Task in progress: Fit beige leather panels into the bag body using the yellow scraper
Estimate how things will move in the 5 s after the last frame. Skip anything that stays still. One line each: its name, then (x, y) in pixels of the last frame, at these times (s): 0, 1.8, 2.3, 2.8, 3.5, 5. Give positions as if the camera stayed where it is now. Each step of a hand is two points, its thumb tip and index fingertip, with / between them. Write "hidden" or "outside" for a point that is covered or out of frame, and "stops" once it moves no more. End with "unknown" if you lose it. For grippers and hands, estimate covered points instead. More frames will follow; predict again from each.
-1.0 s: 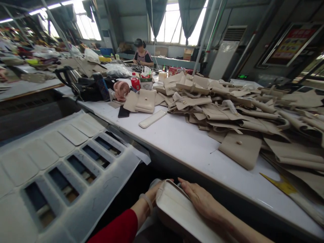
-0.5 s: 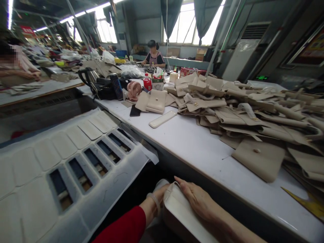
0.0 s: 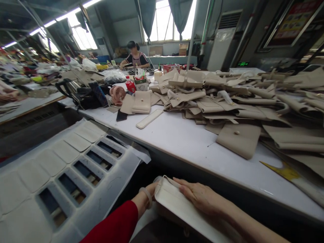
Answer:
beige bag body with white base: (186, 213) (191, 210) (194, 212) (189, 208) (193, 213) (191, 218)
left hand: (173, 179)/(173, 179) outside (215, 233)/(212, 241) (215, 231)/(213, 240) (213, 232)/(212, 241) (169, 211)/(174, 204)
right hand: (180, 187)/(174, 179) (220, 235)/(197, 213) unknown

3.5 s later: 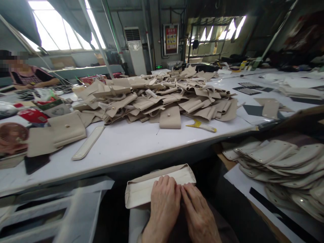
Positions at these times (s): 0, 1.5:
left hand: (175, 185)/(176, 192) (141, 204)/(141, 194)
right hand: (190, 206)/(183, 190) (159, 216)/(150, 205)

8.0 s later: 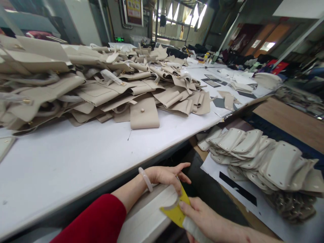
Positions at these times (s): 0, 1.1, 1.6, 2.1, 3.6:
beige bag body with white base: (149, 217) (159, 220) (159, 214) (153, 229) (151, 221)
yellow scraper: (183, 216) (173, 175) hidden hidden (186, 178)
left hand: (186, 201)/(190, 165) (175, 183)/(165, 200) (173, 182)/(159, 196) (174, 185)/(160, 200) (173, 184)/(176, 175)
right hand: (178, 201)/(178, 218) (166, 174)/(160, 185) unknown

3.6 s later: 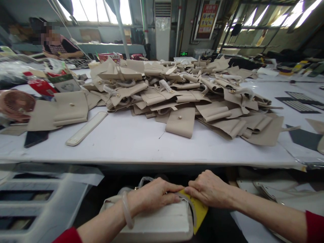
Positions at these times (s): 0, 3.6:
beige bag body with white base: (149, 217) (118, 217)
yellow scraper: (198, 206) (115, 193)
left hand: (181, 201)/(189, 194) (83, 189)/(99, 184)
right hand: (186, 188)/(198, 194) (88, 200)/(109, 193)

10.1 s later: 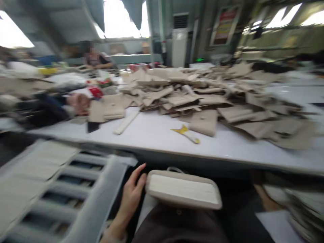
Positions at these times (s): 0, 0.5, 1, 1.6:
beige leather base panel with studs: hidden (157, 206) (180, 198) (180, 185)
left hand: (146, 174)/(146, 167) (136, 206)/(149, 197) (145, 184)/(143, 195) (151, 173)/(145, 185)

